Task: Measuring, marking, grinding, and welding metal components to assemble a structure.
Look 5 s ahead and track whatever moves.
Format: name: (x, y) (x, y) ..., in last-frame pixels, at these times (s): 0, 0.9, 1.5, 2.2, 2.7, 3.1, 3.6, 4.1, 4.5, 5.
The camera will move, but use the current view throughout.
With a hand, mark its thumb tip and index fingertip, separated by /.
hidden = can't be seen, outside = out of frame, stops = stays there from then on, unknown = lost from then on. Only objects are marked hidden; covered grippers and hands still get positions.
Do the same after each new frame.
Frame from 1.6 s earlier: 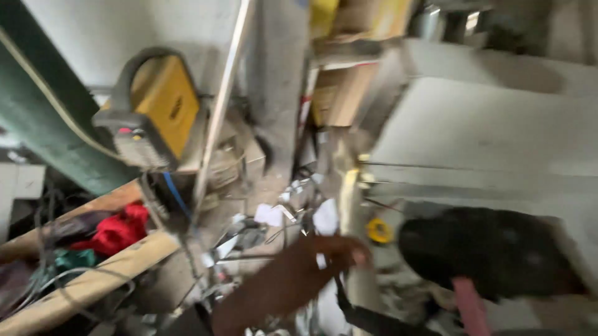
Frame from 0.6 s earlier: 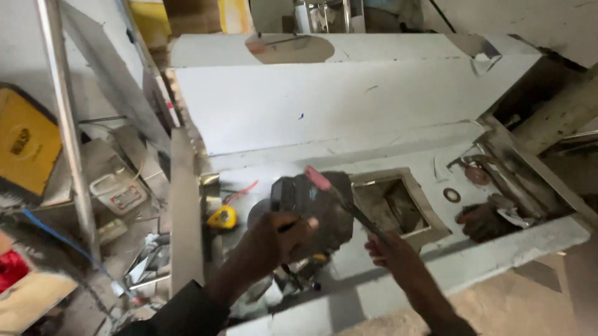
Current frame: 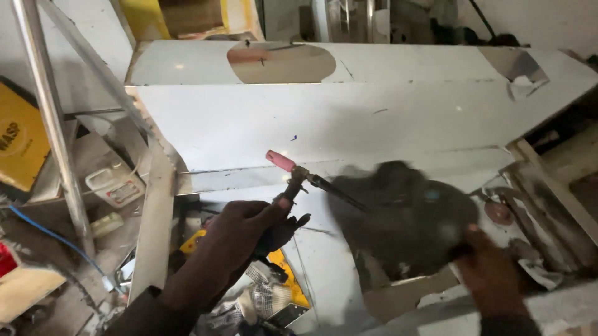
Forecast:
TIG welding torch with pink nozzle: (288, 196) (310, 213) (276, 214) (264, 231) (258, 230) (258, 256) (256, 284) (272, 255) (265, 252) (269, 258)
black welding helmet: (406, 219) (437, 217) (455, 216) stops
long black torch back cap: (338, 193) (353, 211) (323, 195) (323, 203) (304, 204) (306, 246) (306, 286) (316, 241) (312, 237) (331, 247)
left hand: (289, 200)/(286, 225) (305, 214)/(306, 240) (273, 231)/(277, 234) (250, 252)/(261, 277) (259, 259)/(254, 280) (236, 274)/(228, 301) (228, 295)/(231, 310) (250, 271)/(245, 295) (249, 267)/(233, 301) (252, 275)/(253, 298)

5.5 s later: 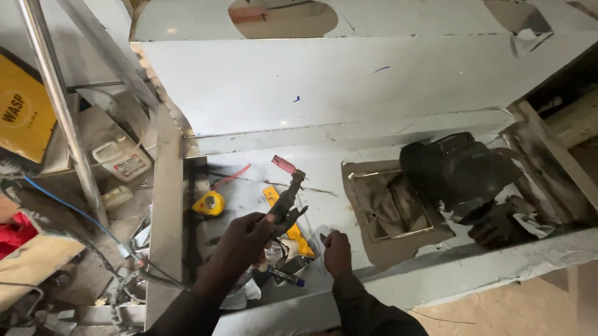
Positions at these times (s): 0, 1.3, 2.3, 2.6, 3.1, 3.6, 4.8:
TIG welding torch with pink nozzle: (286, 201) (262, 204) (272, 238) stops
long black torch back cap: (324, 240) (321, 252) stops
thin tungsten electrode: hidden (310, 184) (271, 221) (245, 234) (200, 290) outside hidden
left hand: (272, 218)/(270, 239) (253, 219)/(252, 223) (269, 201)/(273, 202) (238, 222)/(242, 222) (195, 275)/(197, 279) outside unknown
right hand: (332, 247)/(328, 243) (323, 197)/(317, 202) (278, 233)/(275, 234) (248, 239)/(241, 247) (212, 293)/(209, 303) outside unknown

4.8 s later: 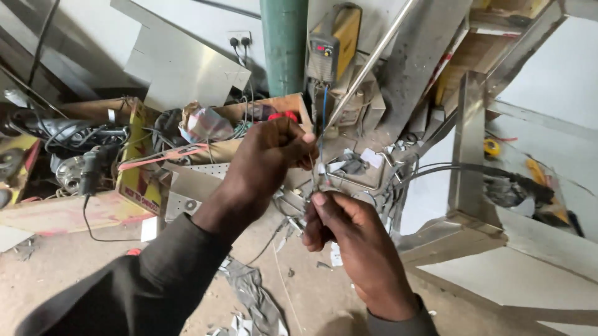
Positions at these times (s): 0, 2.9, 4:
thin tungsten electrode: (314, 175) (467, 232) hidden
black angle grinder with flap disc: (89, 171) (404, 18) (540, 113)
left hand: (317, 138)/(312, 150) (395, 5)/(441, 32) (528, 99)/(550, 125)
right hand: (318, 196)/(308, 223) (485, 240)/(482, 255) (591, 124)/(591, 129)

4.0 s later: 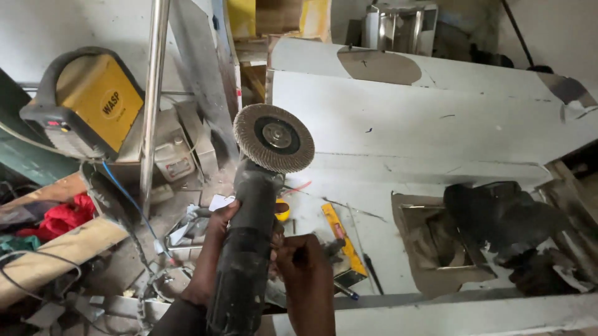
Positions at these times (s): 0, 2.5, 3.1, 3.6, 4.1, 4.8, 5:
thin tungsten electrode: hidden hidden hidden (206, 238) (173, 234) (177, 234) (180, 234)
black angle grinder with flap disc: (254, 215) (39, 257) (100, 273) (84, 276) (78, 275) (89, 273) (88, 273)
left hand: (235, 201)/(281, 215) (113, 253)/(129, 242) (135, 287)/(149, 274) (117, 296)/(143, 268) (117, 293)/(137, 271) (120, 292)/(145, 266) (116, 294)/(142, 263)

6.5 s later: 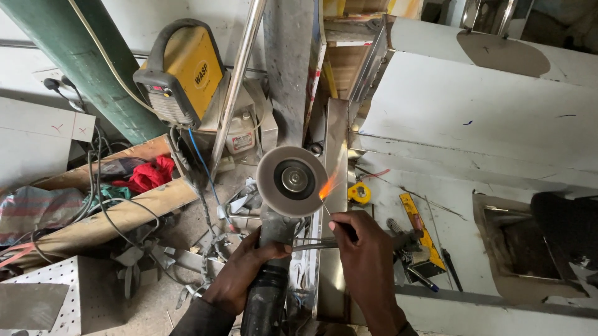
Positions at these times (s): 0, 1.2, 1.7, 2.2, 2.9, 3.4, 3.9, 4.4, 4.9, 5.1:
thin tungsten electrode: (327, 209) (326, 208) (325, 211) (323, 212) (357, 206) (331, 212) (332, 210) hidden hidden hidden
right hand: (332, 228)/(330, 218) (333, 226)/(334, 217) (334, 227)/(332, 220) (340, 226)/(331, 224) (366, 216)/(355, 213) (337, 229)/(333, 214) (338, 224)/(336, 216) (375, 232)/(368, 215) (419, 237)/(408, 233) (361, 226)/(362, 219)

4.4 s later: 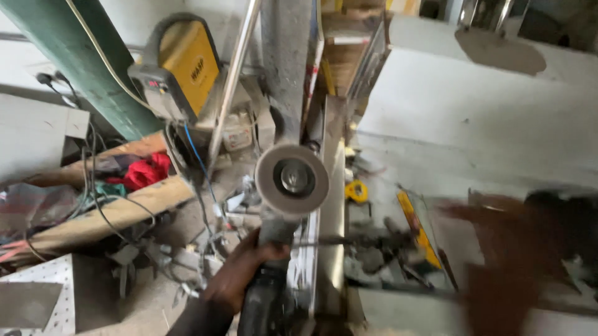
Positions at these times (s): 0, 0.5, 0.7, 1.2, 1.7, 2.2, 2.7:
black angle grinder with flap disc: (278, 231) (285, 227) stops
left hand: (283, 250)/(289, 236) (295, 245)/(294, 235) (298, 246)/(299, 235) (299, 245)/(300, 235) (301, 246)/(297, 237) stops
right hand: (377, 229)/(370, 213) (421, 234)/(410, 231) (363, 224)/(364, 216) (342, 218)/(342, 210) (342, 221)/(339, 214) (345, 221)/(347, 219) (342, 224)/(342, 221)

